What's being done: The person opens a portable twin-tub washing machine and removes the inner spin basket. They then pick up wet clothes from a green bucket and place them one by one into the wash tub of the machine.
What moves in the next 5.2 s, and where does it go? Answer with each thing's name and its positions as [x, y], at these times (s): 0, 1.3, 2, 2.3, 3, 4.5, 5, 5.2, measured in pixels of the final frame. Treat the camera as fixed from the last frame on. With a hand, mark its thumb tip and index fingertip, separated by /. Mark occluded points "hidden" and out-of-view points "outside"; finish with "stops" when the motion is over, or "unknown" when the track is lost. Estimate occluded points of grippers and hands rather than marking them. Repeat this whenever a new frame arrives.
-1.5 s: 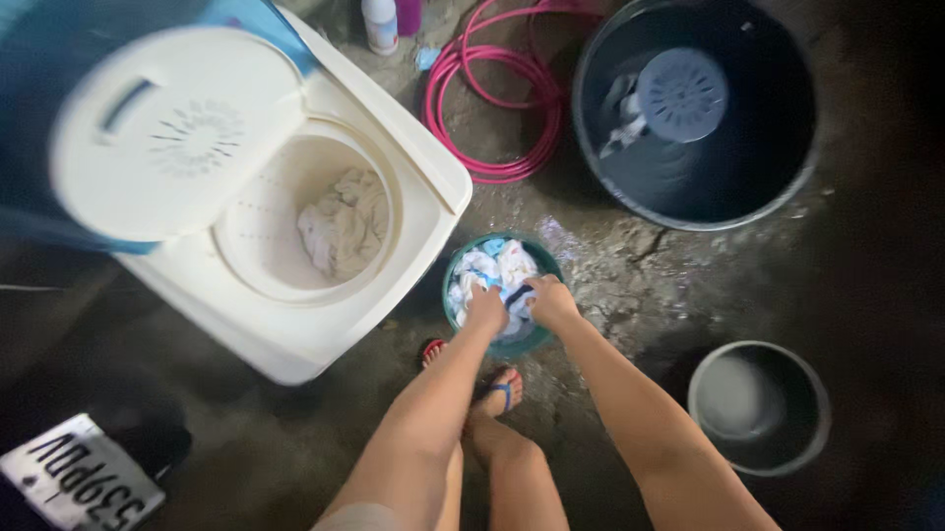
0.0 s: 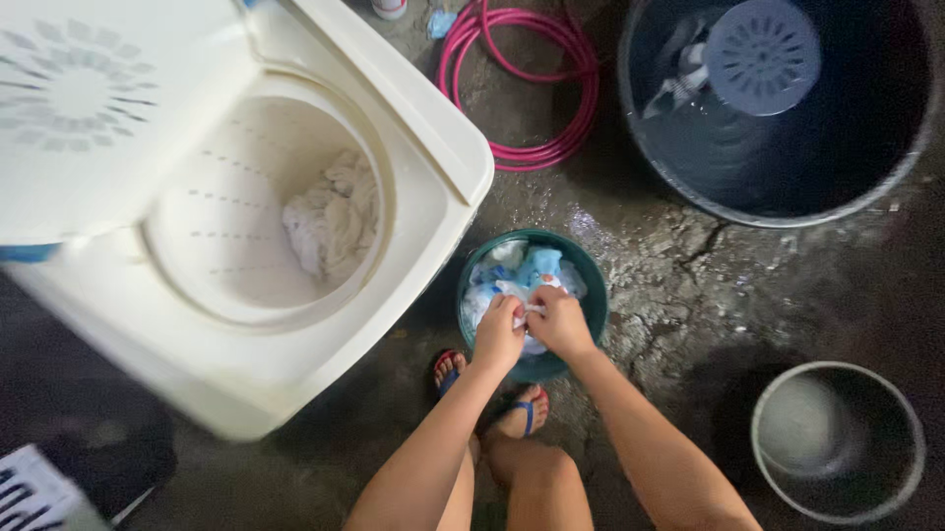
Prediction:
light blue cloth: [540, 267] hidden outside hidden [296, 316] [363, 286] stops
bunch of cream and white clothes: [520, 299] [86, 140] [79, 161] outside [328, 219] [427, 223] [410, 237] [409, 239]

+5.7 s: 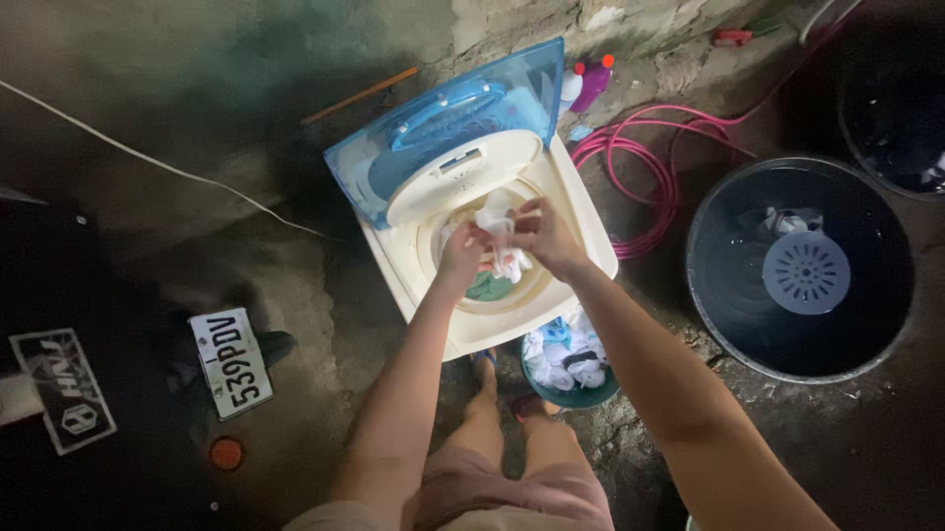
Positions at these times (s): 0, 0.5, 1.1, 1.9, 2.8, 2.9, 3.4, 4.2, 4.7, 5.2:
bunch of cream and white clothes: [502, 240] [510, 238] [520, 242] [506, 266] stops
blue cloth with checkered trim: [555, 332] [555, 332] [555, 332] [555, 332] [555, 332] [555, 332] [555, 332] [566, 324] [608, 331] [510, 236]
left hand: [488, 235]/[490, 229] [500, 230]/[491, 222] [487, 243]/[486, 223] [562, 359]/[570, 340] [510, 372]/[508, 371] [502, 361]/[500, 360] [547, 335]/[549, 319] [563, 324]/[560, 315] [611, 295]/[609, 291] [518, 204]/[506, 201]
right hand: [503, 236]/[517, 216] [532, 222]/[538, 219] [540, 224]/[540, 210] [604, 373]/[607, 363] [537, 407]/[538, 406] [526, 399]/[525, 401] [559, 319]/[557, 308] [587, 333]/[595, 329] [648, 324]/[640, 311] [566, 225]/[576, 219]

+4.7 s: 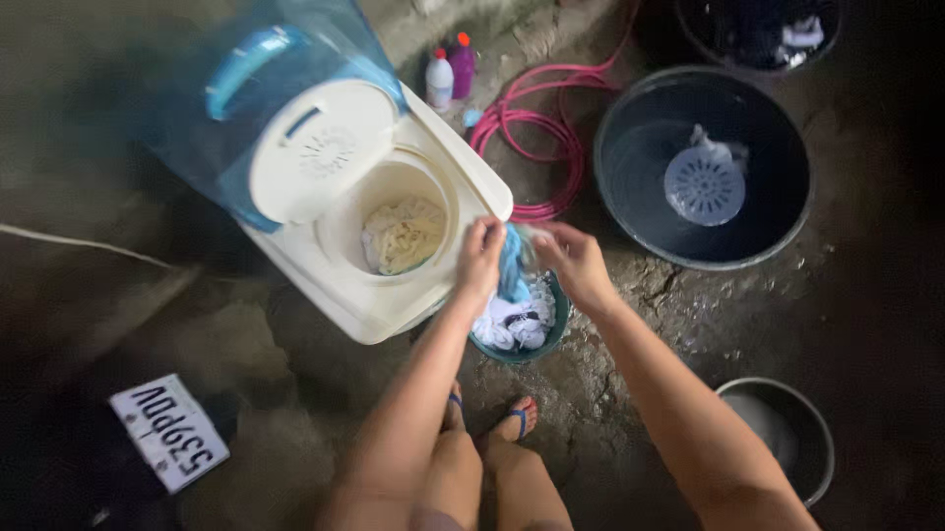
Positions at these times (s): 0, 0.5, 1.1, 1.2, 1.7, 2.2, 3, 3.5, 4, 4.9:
blue cloth with checkered trim: [511, 261] [384, 208] [376, 215] [380, 216] [380, 219] [389, 238] stops
bunch of small white clothes: hidden hidden hidden hidden hidden hidden [496, 293] [496, 293] [500, 306] [505, 242]
left hand: [501, 227]/[502, 225] [370, 169]/[361, 171] [354, 190]/[337, 194] [361, 192]/[344, 188] [330, 211]/[329, 210] [419, 229]/[427, 209] [500, 340]/[494, 307] [493, 325]/[492, 298] [495, 337]/[492, 304] [519, 283]/[501, 239]
right hand: [536, 238]/[529, 230] [405, 166]/[412, 157] [387, 172]/[397, 168] [394, 192]/[381, 160] [396, 179]/[380, 161] [436, 213]/[424, 204] [521, 341]/[519, 310] [517, 337]/[510, 313] [502, 308]/[504, 287] [526, 243]/[534, 230]

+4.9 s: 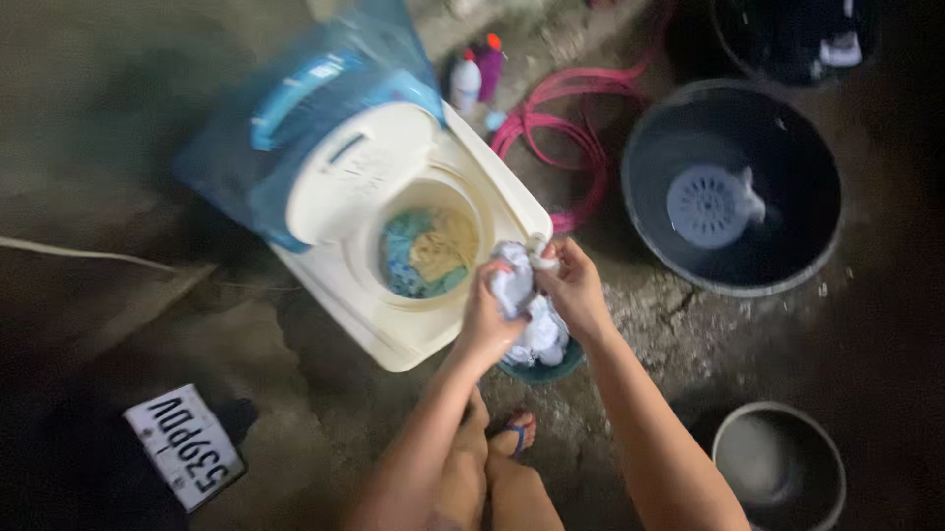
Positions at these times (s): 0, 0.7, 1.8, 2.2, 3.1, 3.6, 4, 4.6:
bunch of small white clothes: [515, 280] [404, 249] [385, 234] [395, 251] [403, 282] stops
left hand: [526, 315]/[509, 269] [384, 228]/[376, 203] [387, 262]/[364, 237] [389, 247]/[372, 241] [377, 256]/[377, 234] [531, 302]/[541, 286] [527, 342]/[532, 323] [528, 338]/[527, 321]
right hand: [534, 273]/[543, 260] [419, 207]/[431, 197] [405, 195]/[395, 178] [395, 209]/[375, 196] [439, 263]/[426, 261] [561, 296]/[549, 287] [549, 350]/[561, 316] [523, 352]/[548, 324]

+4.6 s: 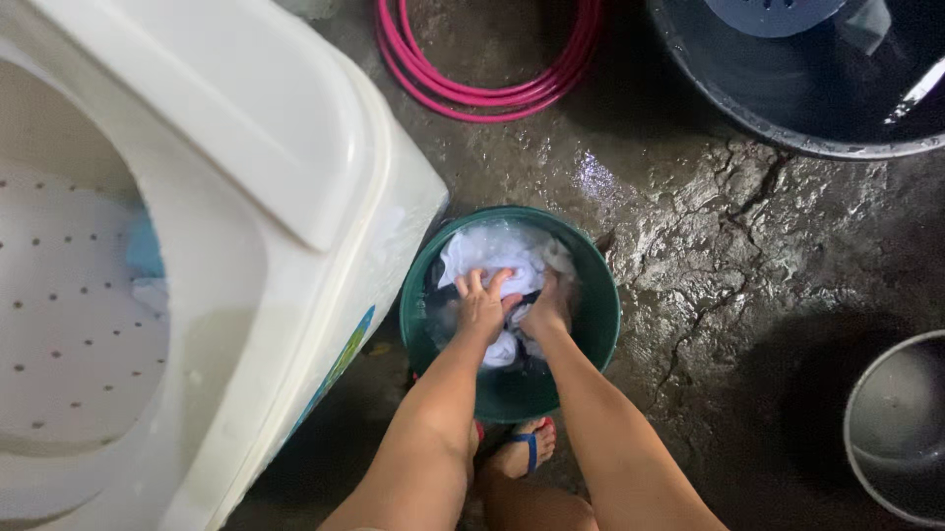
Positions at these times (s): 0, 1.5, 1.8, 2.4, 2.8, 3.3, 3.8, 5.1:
bunch of white and black-trimmed clothes: [511, 292] hidden hidden outside outside [142, 233] [155, 212] [226, 230]

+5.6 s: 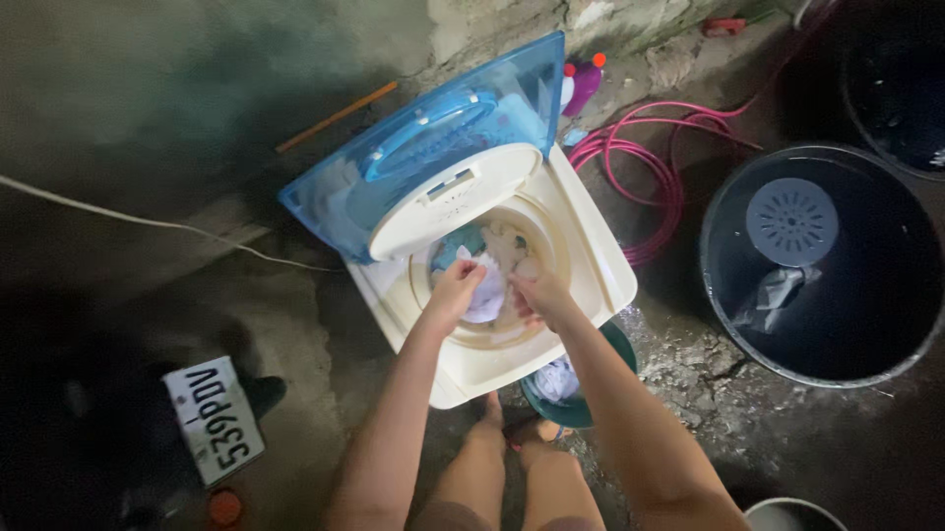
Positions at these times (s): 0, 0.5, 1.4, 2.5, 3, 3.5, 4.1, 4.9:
bunch of white and black-trimmed clothes: [481, 286] [514, 268] [499, 278] stops
bundle of white clothes with pale blue marks: hidden hidden hidden [592, 397] [592, 397] [593, 387] [619, 401] [680, 393]
left hand: [484, 268]/[483, 268] [441, 268]/[453, 278] [582, 313]/[583, 295] [562, 393]/[568, 357] [558, 368]/[571, 344] [560, 406]/[561, 372] [577, 404]/[569, 376] [602, 335]/[574, 285]
right hand: [510, 276]/[514, 294] [588, 249]/[582, 266] [653, 313]/[654, 298] [572, 364]/[601, 348] [581, 372]/[594, 359] [565, 397]/[583, 373] [585, 406]/[606, 387] [602, 341]/[629, 295]

